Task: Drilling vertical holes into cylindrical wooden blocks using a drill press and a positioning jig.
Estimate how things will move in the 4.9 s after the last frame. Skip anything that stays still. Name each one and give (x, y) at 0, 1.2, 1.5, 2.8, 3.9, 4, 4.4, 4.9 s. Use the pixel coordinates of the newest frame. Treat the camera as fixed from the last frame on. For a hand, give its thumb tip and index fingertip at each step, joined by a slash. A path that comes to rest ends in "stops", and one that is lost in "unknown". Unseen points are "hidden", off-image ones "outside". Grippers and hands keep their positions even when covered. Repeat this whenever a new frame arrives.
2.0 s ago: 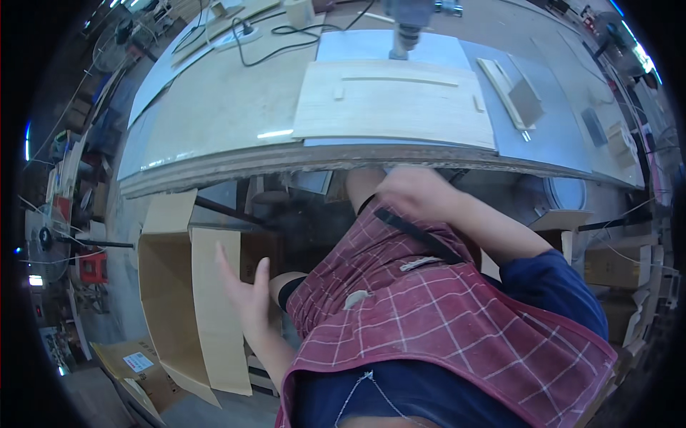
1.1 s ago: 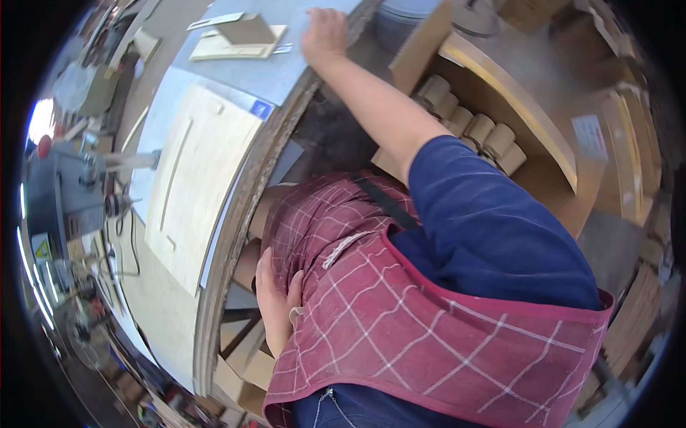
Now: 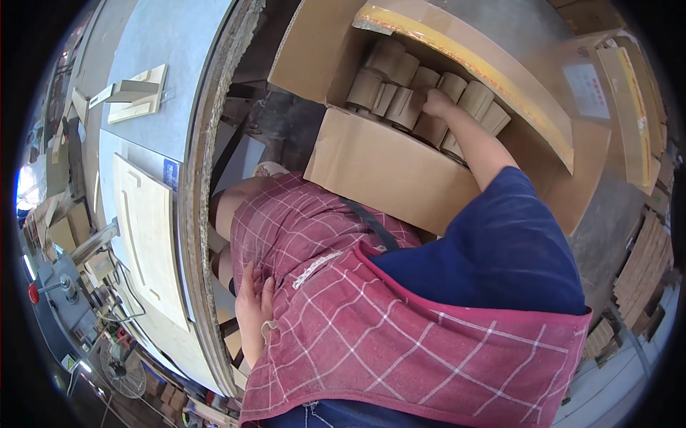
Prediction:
grooved cylindrical wooden block: (405, 108) (267, 170) (194, 294) (166, 321) (157, 292) (157, 288) (155, 279) (138, 260)
wooden positioning jig with slotted metal guide: (133, 93) (133, 93) (133, 93) (160, 203) (156, 226) (157, 229) (154, 219) (144, 180)
left hand: (269, 280)/(251, 262) (251, 274)/(184, 246) (230, 299)/(170, 305) (179, 331)/(156, 328) (169, 306)/(139, 296) (171, 303)/(140, 294) (167, 289)/(146, 293) (158, 267)/(136, 281)
right hand: (419, 104)/(419, 94) (293, 146)/(284, 136) (195, 278)/(192, 272) (152, 175)/(139, 165) (142, 210)/(130, 203) (142, 215)/(131, 206) (146, 220)/(131, 201) (144, 180)/(134, 155)

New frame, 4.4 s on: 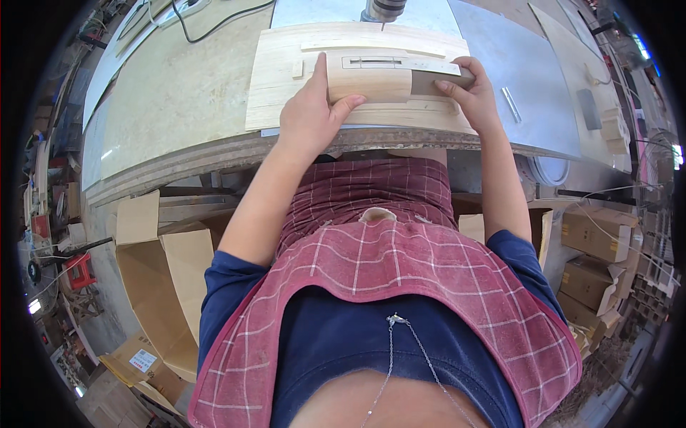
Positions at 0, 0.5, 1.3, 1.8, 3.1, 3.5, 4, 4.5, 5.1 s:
grooved cylindrical wooden block: (369, 81) (384, 59) (357, 55) (358, 55) (337, 60) (335, 57) (364, 56) (386, 55) (385, 59)
wooden positioning jig with slotted metal guide: (422, 85) (436, 67) (408, 56) (412, 57) (396, 54) (389, 59) (428, 61) (442, 61) (437, 61)
drill press feed lever with red knob: hidden hidden hidden hidden outside (437, 6) hidden hidden (468, 7)
left hand: (362, 100)/(321, 56) (370, 82)/(338, 43) (361, 77)/(320, 44) (361, 75)/(319, 43) (340, 76)/(306, 48) (335, 73)/(303, 46) (367, 77)/(325, 36) (388, 75)/(344, 35) (387, 77)/(343, 39)
right hand: (436, 83)/(448, 66) (448, 74)/(463, 63) (446, 70)/(455, 43) unknown

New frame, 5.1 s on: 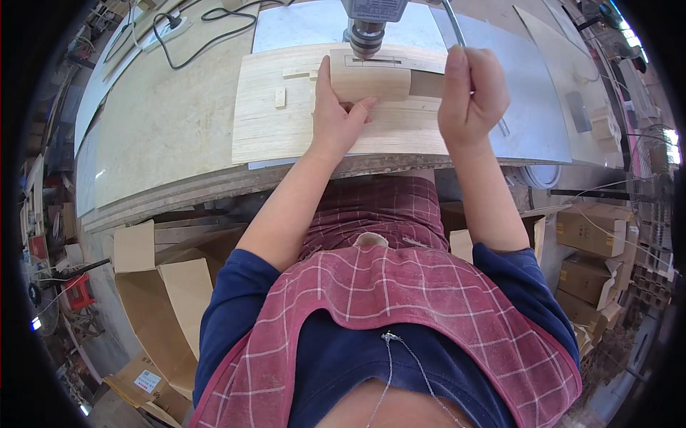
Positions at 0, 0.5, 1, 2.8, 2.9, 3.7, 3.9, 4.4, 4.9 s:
grooved cylindrical wooden block: (370, 80) (372, 80) (370, 78) (338, 176) (340, 176) (354, 75) (343, 77) stops
wooden positioning jig with slotted metal guide: (423, 85) (421, 84) (426, 83) (407, 169) (408, 168) (407, 78) (399, 79) stops
left hand: (373, 100)/(326, 62) (375, 100)/(329, 60) (369, 102)/(329, 60) (271, 151)/(282, 147) (272, 149)/(292, 146) (349, 93)/(309, 61) (347, 98)/(302, 62) stops
right hand: (445, 51)/(448, 59) (433, 63)/(438, 63) unknown

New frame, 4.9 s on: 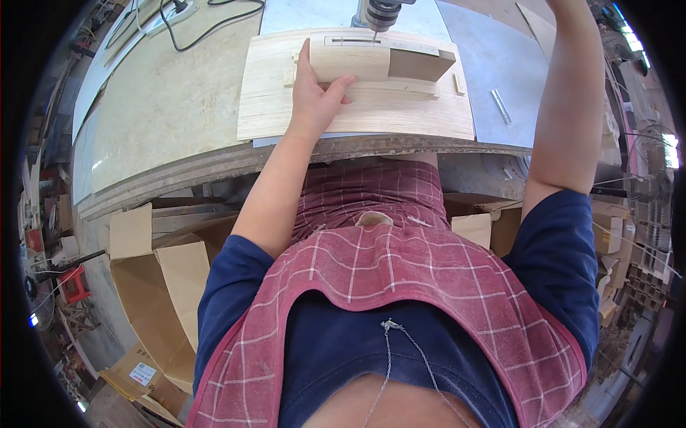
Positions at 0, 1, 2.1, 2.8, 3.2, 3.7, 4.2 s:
grooved cylindrical wooden block: (349, 60) (350, 59) (379, 61) (379, 60) (380, 60) (379, 63) (374, 69)
wooden positioning jig with slotted metal guide: (405, 65) (405, 63) (432, 69) (427, 68) (426, 67) (432, 69) (427, 79)
left hand: (353, 79)/(309, 43) (353, 78)/(310, 43) (383, 81)/(337, 41) (381, 81)/(335, 42) (381, 81)/(336, 41) (379, 82)/(337, 42) (356, 92)/(330, 44)

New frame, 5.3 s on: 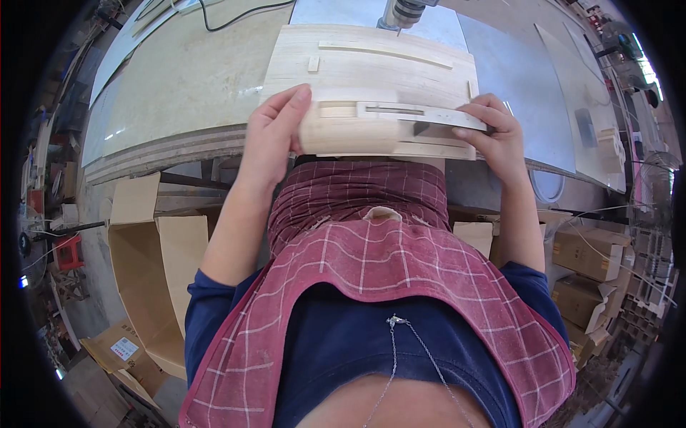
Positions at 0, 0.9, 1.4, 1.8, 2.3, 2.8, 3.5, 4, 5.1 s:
grooved cylindrical wooden block: (348, 122) (382, 57) (372, 58) (373, 56) (372, 56) (372, 56) (373, 57) (396, 62) (397, 61)
wooden positioning jig with slotted metal guide: (424, 128) (428, 66) (421, 63) (425, 63) (425, 63) (425, 65) (426, 64) (449, 71) (444, 68)
drill press feed lever with red knob: hidden hidden hidden hidden hidden (479, 8) (482, 14) hidden (474, 23)
left hand: (307, 93)/(313, 91) (374, 71)/(342, 40) (372, 77)/(335, 42) (374, 75)/(337, 40) (373, 75)/(336, 40) (373, 76)/(337, 41) (372, 76)/(336, 40) (396, 80)/(358, 41) (399, 80)/(360, 42)
right hand: (451, 134)/(454, 113) (430, 65)/(440, 50) (443, 48)/(449, 32) unknown

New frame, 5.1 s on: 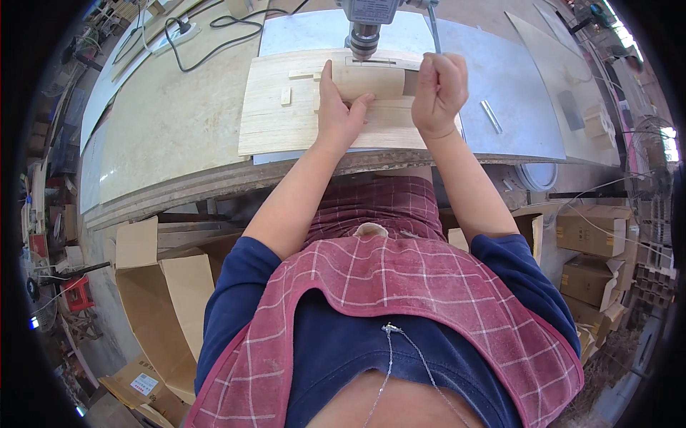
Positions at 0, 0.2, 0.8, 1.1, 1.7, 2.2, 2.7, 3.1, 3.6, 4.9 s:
grooved cylindrical wooden block: (368, 80) (369, 79) (367, 80) (369, 80) (282, 136) (203, 192) (155, 241) (147, 290) (162, 318) (225, 285)
wooden positioning jig with slotted metal guide: (412, 82) (410, 83) (419, 84) (423, 85) (416, 130) (392, 124) (403, 117) (412, 113) (313, 168) hidden
left hand: (371, 100)/(328, 66) (372, 100)/(329, 66) (369, 101)/(328, 64) (356, 102)/(324, 61) (264, 140)/(244, 103) (178, 193)/(210, 156) (144, 273)/(146, 245) (148, 318)/(147, 303) (163, 332)/(163, 330) (223, 289)/(224, 291)
right hand: (421, 60)/(422, 58) (418, 65)/(421, 61) outside outside (449, 116)/(447, 102) (436, 112)/(433, 98) (448, 110)/(446, 94) (448, 106)/(448, 83) (254, 168)/(224, 152) (185, 182)/(157, 158)

